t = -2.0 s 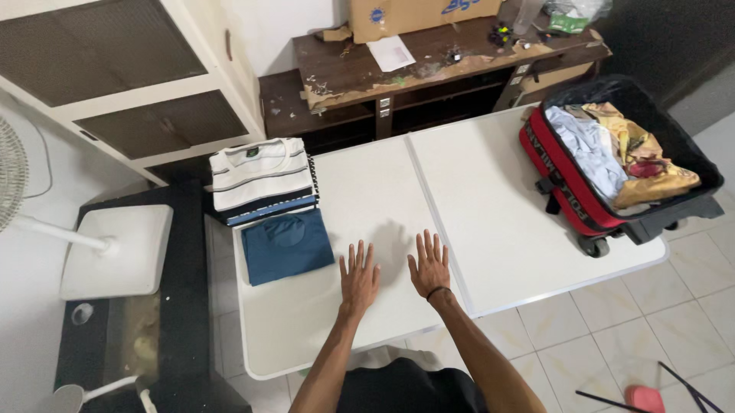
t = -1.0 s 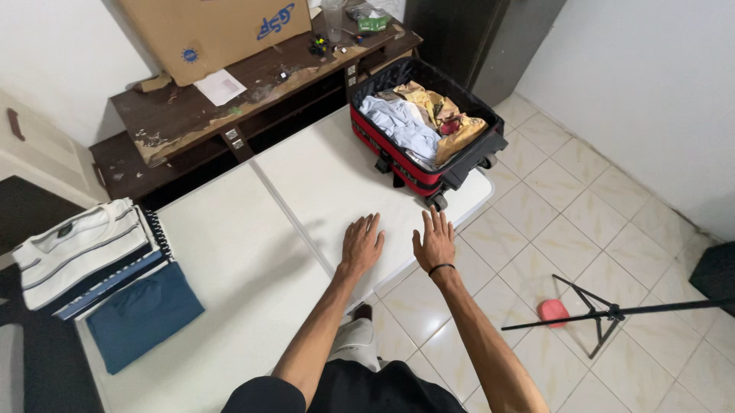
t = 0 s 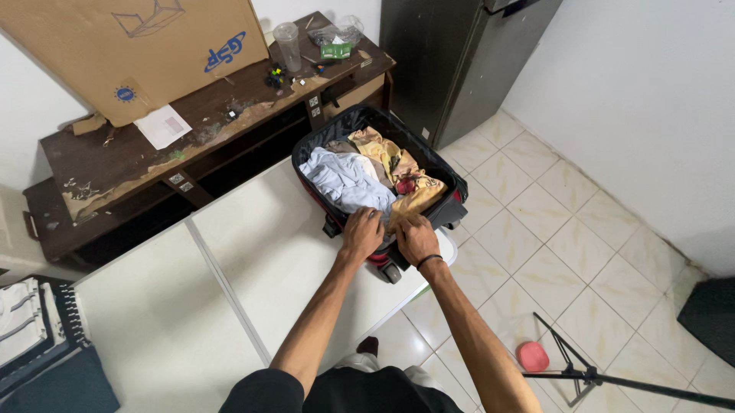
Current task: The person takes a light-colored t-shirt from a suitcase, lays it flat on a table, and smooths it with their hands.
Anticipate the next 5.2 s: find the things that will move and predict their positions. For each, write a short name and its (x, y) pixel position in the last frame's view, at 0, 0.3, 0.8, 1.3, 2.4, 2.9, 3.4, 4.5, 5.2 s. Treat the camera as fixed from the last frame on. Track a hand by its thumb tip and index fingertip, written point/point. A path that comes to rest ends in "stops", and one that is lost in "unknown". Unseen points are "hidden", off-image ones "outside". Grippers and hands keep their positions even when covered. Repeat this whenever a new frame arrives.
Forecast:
light blue t-shirt: (347, 184) (347, 184) (343, 177) (338, 170) (327, 197) (295, 255) (229, 359) (116, 410) (12, 410)
left hand: (380, 222)/(379, 215) (373, 219)/(376, 197) (368, 199)/(365, 192) (355, 183)/(349, 183) (298, 181)/(291, 171) (259, 246)/(242, 241) (213, 375)/(178, 373) outside outside
right hand: (397, 227)/(399, 226) (396, 208)/(399, 209) (371, 194)/(373, 173) (355, 181)/(362, 179) (320, 175)/(298, 175) (259, 249)/(237, 222) (186, 332)/(176, 324) (82, 361)/(77, 353) (15, 314)/(21, 297)

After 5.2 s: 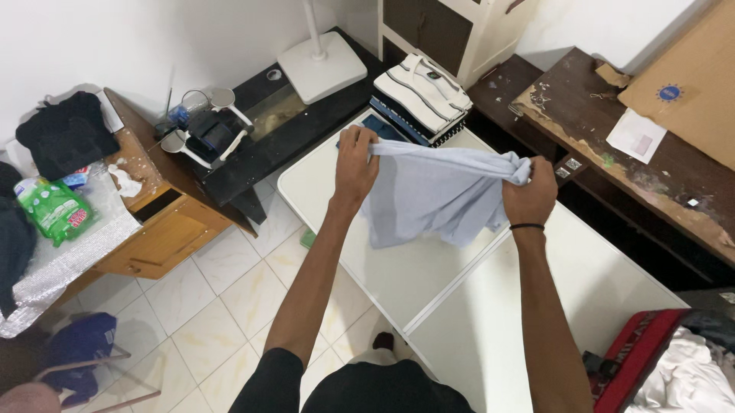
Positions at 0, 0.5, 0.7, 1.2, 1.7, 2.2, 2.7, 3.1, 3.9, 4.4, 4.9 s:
light blue t-shirt: (434, 189) (433, 220) (434, 230) (433, 240) (441, 249) (437, 271) (439, 287) (437, 292) (455, 308) (516, 301) (566, 244)
left hand: (374, 152)/(375, 141) (378, 238)/(381, 227) (379, 264)/(377, 255) (375, 277)/(373, 265) (427, 311)/(441, 280) (443, 338)/(449, 325) (429, 346)/(430, 342) (427, 345)/(426, 339) (418, 329)/(413, 320) (448, 245)/(450, 237) (515, 161)/(515, 156)
right hand: (506, 167)/(521, 167) (480, 263)/(487, 248) (473, 290)/(481, 274) (467, 311)/(472, 294) (468, 324)/(474, 311) (486, 350)/(484, 331) (502, 365)/(513, 349) (502, 374)/(511, 371) (549, 357)/(548, 349) (622, 312)/(624, 305) (708, 269)/(721, 252)

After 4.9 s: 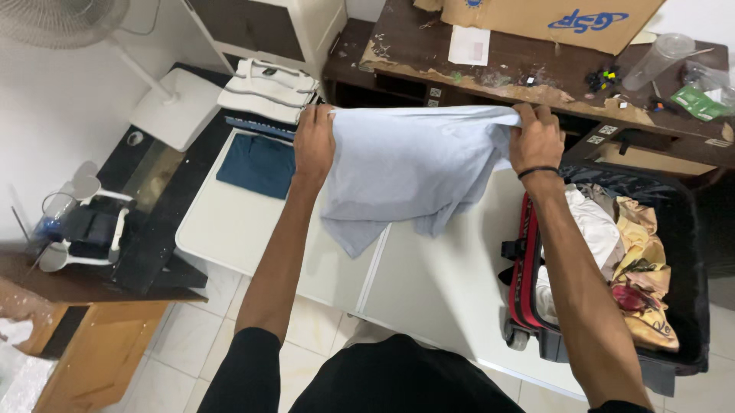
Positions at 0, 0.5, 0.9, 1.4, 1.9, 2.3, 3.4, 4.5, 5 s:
light blue t-shirt: (411, 164) (437, 94) (422, 184) (417, 207) (406, 213) (406, 215) (406, 232) (399, 239) (407, 256)
left hand: (332, 116)/(330, 111) (339, 48)/(337, 41) (345, 195)/(345, 192) (322, 240)/(327, 227) (315, 248)/(312, 233) (319, 257)/(314, 241) (400, 330)/(405, 323) (378, 325)/(373, 295) (360, 296)/(343, 263)
right hand: (516, 128)/(516, 110) (565, 95)/(570, 86) (461, 247)/(466, 234) (462, 287)/(466, 280) (456, 294)/(466, 294) (462, 291)/(477, 294) (428, 315)/(449, 311) (420, 327)/(419, 332) (463, 353)/(466, 334)

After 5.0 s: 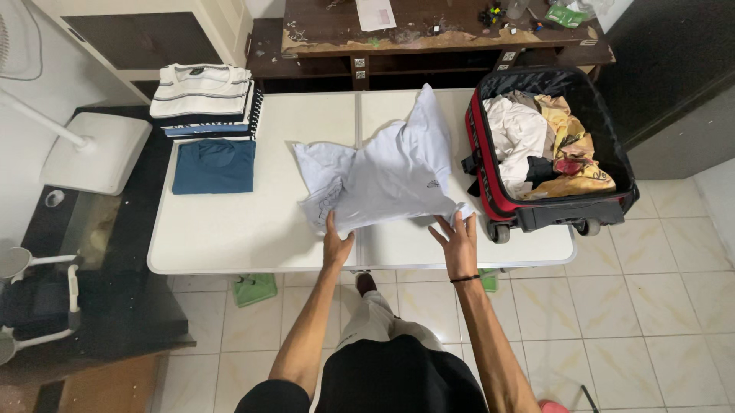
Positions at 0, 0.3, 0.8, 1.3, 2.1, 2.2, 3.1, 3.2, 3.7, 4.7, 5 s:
light blue t-shirt: (385, 170) (389, 177) (390, 195) (380, 176) (366, 152) (365, 154) (365, 160) (363, 164) (363, 167) (362, 164) (366, 162)
left hand: (354, 232)/(329, 208) (325, 213)/(316, 206) (299, 192)/(287, 174) (301, 153)/(281, 129) (308, 130)/(289, 107) (312, 149)/(296, 127) (336, 231)/(331, 214) (327, 234)/(320, 219) (362, 253)/(360, 240) (392, 215)/(385, 205) (405, 210)/(398, 192)
right hand: (457, 214)/(454, 205) (475, 212)/(479, 200) (507, 204)/(519, 186) (477, 146)/(481, 139) (418, 116)/(427, 105) (421, 138)/(428, 132) (423, 220)/(429, 202) (427, 224)/(431, 210) (416, 233)/(416, 215) (408, 194)/(412, 187) (413, 190)/(416, 185)

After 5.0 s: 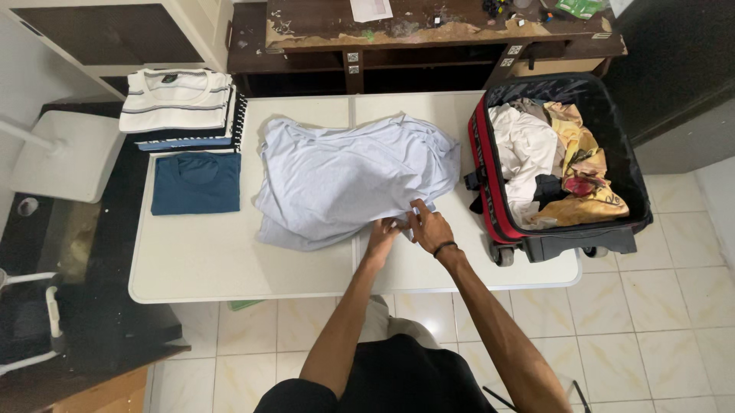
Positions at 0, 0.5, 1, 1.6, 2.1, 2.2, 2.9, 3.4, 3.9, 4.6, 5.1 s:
light blue t-shirt: (356, 179) (352, 182) (353, 186) (356, 191) (356, 194) (356, 195) (360, 200) (359, 200) (364, 203) (365, 203) (362, 212)
left hand: (400, 228)/(392, 207) (401, 227)/(397, 227) (402, 245)/(390, 230) (399, 263)/(397, 258) (411, 281)/(409, 279) (410, 284)/(407, 281) (415, 278)/(390, 269) (403, 276)/(402, 279) (390, 292)/(383, 284) (333, 279)/(323, 255) (311, 294)/(305, 281)
right hand: (409, 213)/(411, 206) (409, 216)/(409, 205) (415, 243)/(429, 238) (433, 260)/(433, 253) (421, 273)/(420, 274) (423, 275)/(425, 271) (425, 293)/(427, 289) (435, 294)/(428, 291) (460, 292)/(457, 288) (441, 293)/(446, 276) (441, 286)/(449, 271)

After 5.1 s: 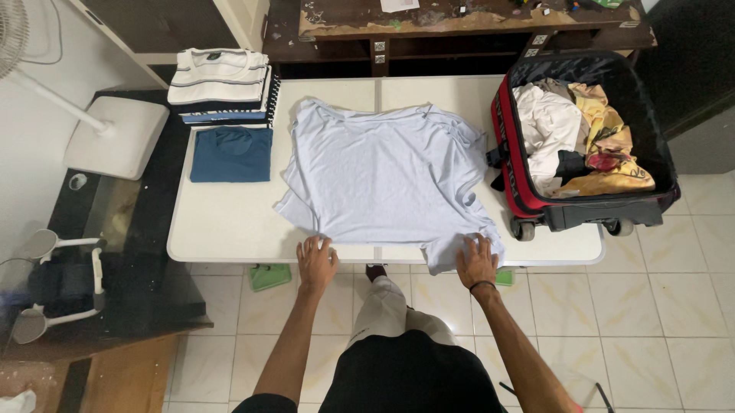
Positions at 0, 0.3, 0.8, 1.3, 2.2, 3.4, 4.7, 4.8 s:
light blue t-shirt: (385, 178) (384, 182) (385, 183) (380, 183) (375, 182) (378, 182) (382, 163) (380, 161)
left hand: (334, 253)/(328, 240) (327, 254)/(317, 234) (316, 252)/(303, 242) (312, 254)/(296, 237) (326, 230)/(314, 210) (318, 129)/(323, 108) (302, 97)/(297, 93) (306, 96)/(301, 89)
right hand: (457, 251)/(466, 238) (456, 250)/(468, 238) (454, 249)/(467, 233) (449, 248)/(460, 229) (430, 213)/(442, 195) (438, 142)/(448, 138) (449, 92)/(468, 69) (446, 91)/(463, 66)

